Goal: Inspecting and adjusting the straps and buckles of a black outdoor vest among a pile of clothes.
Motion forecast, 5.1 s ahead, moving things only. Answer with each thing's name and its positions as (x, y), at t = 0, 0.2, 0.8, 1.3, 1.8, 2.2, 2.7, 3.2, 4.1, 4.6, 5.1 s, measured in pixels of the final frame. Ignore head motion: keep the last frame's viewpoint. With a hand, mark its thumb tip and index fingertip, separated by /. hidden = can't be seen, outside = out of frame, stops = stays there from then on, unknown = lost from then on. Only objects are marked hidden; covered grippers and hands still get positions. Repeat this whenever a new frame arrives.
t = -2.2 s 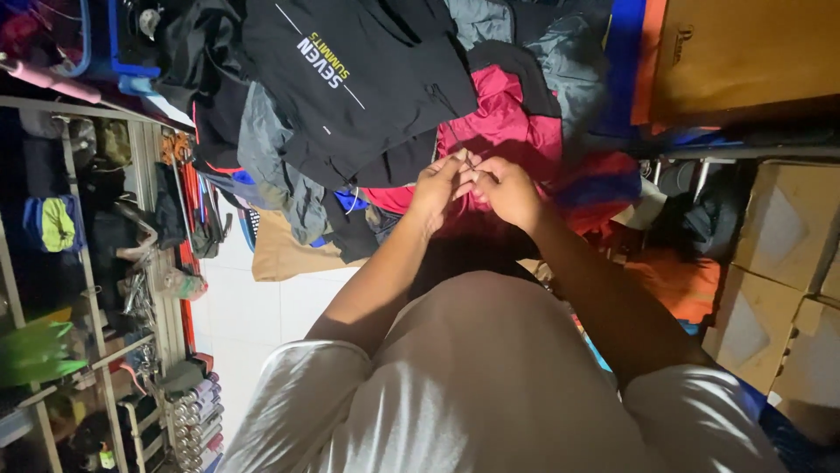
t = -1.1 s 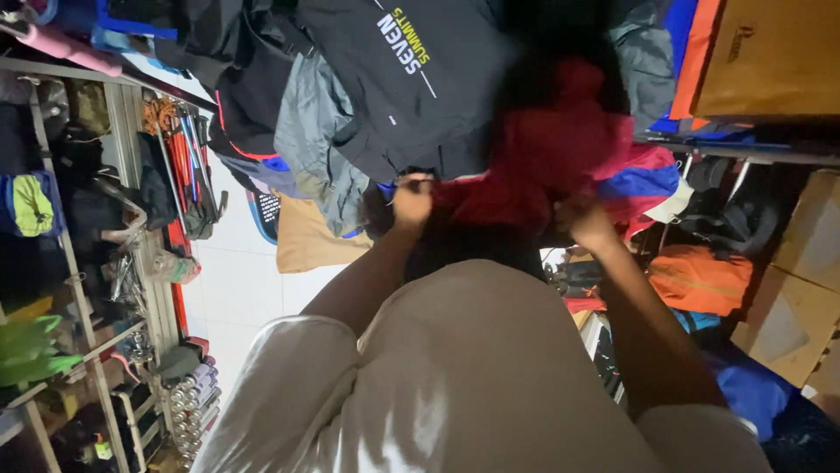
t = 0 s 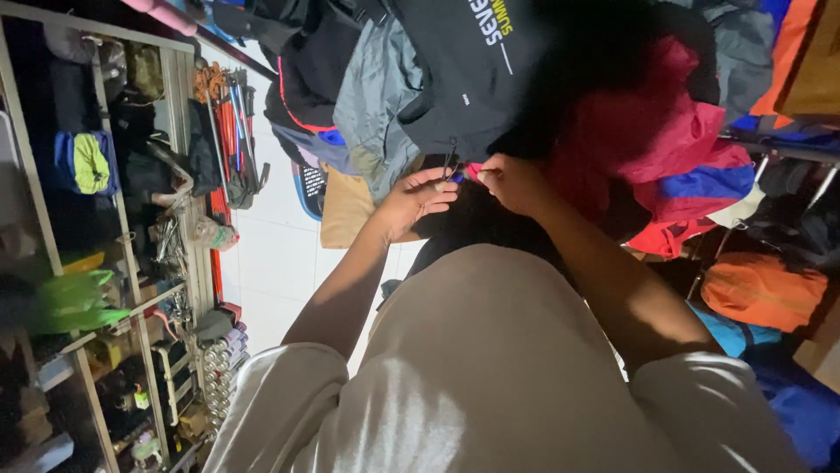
left hand: (440, 186)/(446, 171) (442, 198)/(446, 176) (438, 204)/(441, 165) (434, 195)/(440, 150) (432, 195)/(434, 148) (443, 197)/(442, 147) (442, 198)/(437, 148) (443, 202)/(444, 161) (436, 178)/(432, 146) (442, 121)/(430, 108) (454, 111)/(431, 102)
right hand: (483, 178)/(486, 187) (463, 183)/(457, 175) (449, 189)/(451, 193) (448, 182)/(451, 183) (456, 180)/(455, 175) (453, 175)/(455, 176) (455, 167)/(455, 171) (472, 146)/(466, 142) (464, 144)/(471, 146) (467, 149)/(465, 138) (466, 146)/(473, 154)

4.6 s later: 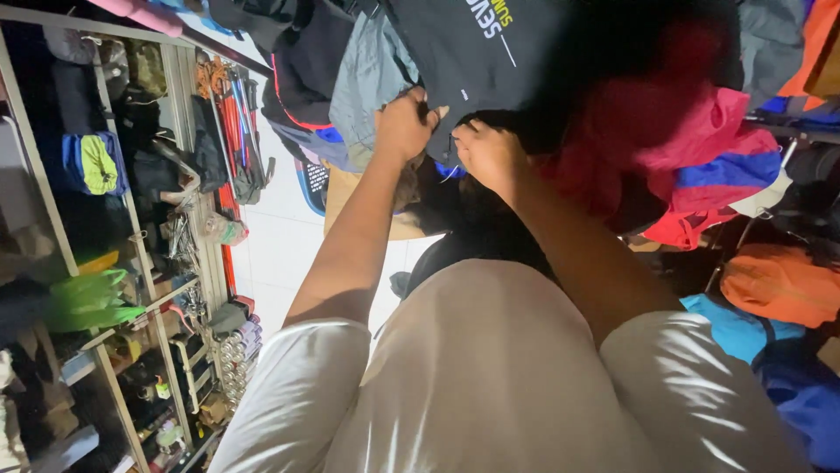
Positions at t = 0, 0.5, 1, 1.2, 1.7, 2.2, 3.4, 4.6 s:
black Seven Summits vest: (493, 46) (498, 48) (492, 46) (489, 43) (488, 41) (495, 25) (478, 31) (471, 48)
left hand: (437, 114)/(425, 102) (448, 104)/(425, 95) (443, 107)/(427, 100) (440, 105)/(427, 97) (444, 106)/(427, 99) (481, 121)/(463, 122) (626, 224)/(601, 220) (528, 105)/(539, 111)
right hand: (462, 142)/(460, 131) (460, 139)/(468, 147) (466, 142)/(469, 152) (461, 156)/(466, 158) (461, 145)/(465, 143) (535, 145)/(532, 137) (566, 62)/(564, 58) (587, 173)/(585, 175)

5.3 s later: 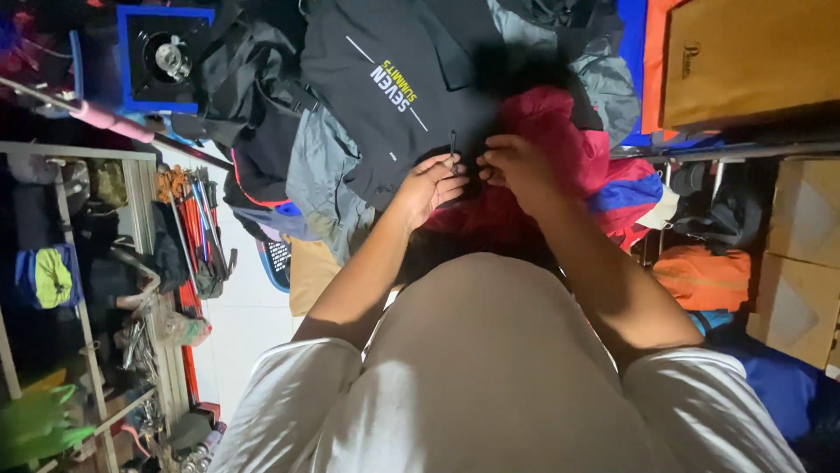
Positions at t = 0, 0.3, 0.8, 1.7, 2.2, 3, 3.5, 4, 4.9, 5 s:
black Seven Summits vest: (408, 92) (410, 84) (412, 77) (405, 82) (400, 83) (413, 73) (406, 80) (402, 84) (394, 66) (396, 65)
left hand: (450, 161)/(455, 157) (452, 154)/(458, 149) (461, 151)/(464, 150) (456, 140)/(458, 136) (465, 136)/(463, 136) (495, 142)/(500, 134) (489, 197)/(494, 182) (465, 191)/(468, 180) (447, 161)/(454, 152) (450, 162)/(458, 153)
right hand: (487, 153)/(489, 145) (484, 146)/(482, 139) (472, 133)/(466, 131) (464, 134)/(461, 126) (472, 130)/(469, 122) (510, 144)/(510, 133) (507, 175)/(514, 167) (485, 173)/(487, 165) (471, 146)/(467, 140) (469, 147)/(465, 141)

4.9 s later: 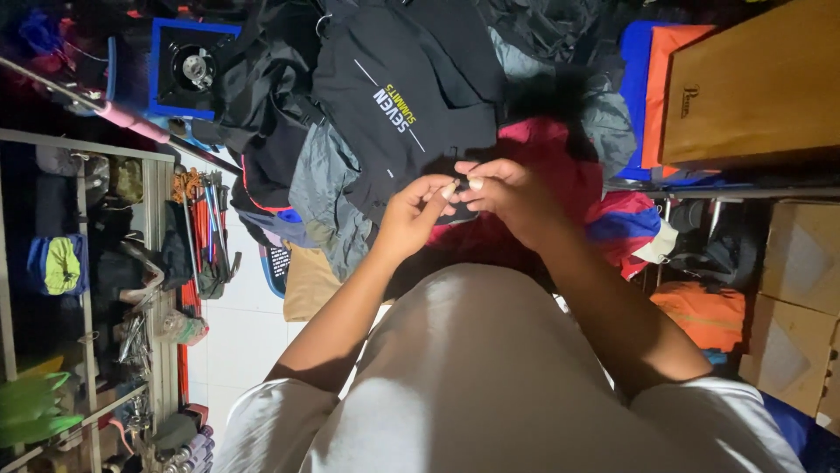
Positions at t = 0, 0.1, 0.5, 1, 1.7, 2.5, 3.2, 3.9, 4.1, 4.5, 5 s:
left hand: (448, 191)/(455, 184) (450, 193)/(458, 185) (451, 197)/(456, 192) (446, 196)/(450, 195) (453, 204)/(456, 199) (476, 200)/(477, 194) (489, 198)/(491, 194) (490, 202)/(492, 194) (492, 202)/(493, 194) (494, 196)/(495, 189) (493, 187)/(495, 186)
right hand: (470, 180)/(467, 174) (469, 181)/(466, 175) (467, 183)/(468, 177) (470, 192)/(469, 187) (473, 201)/(471, 195) (494, 178)/(489, 173) (498, 179)/(494, 175) (502, 179)/(499, 172) (500, 181)/(494, 168) stops

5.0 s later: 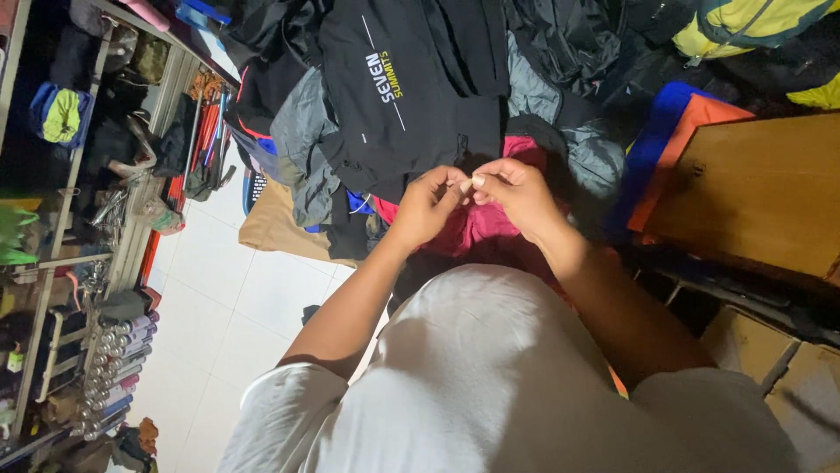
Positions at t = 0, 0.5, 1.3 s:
left hand: (467, 188)/(470, 187) (463, 190)/(456, 165) (437, 200)/(443, 192)

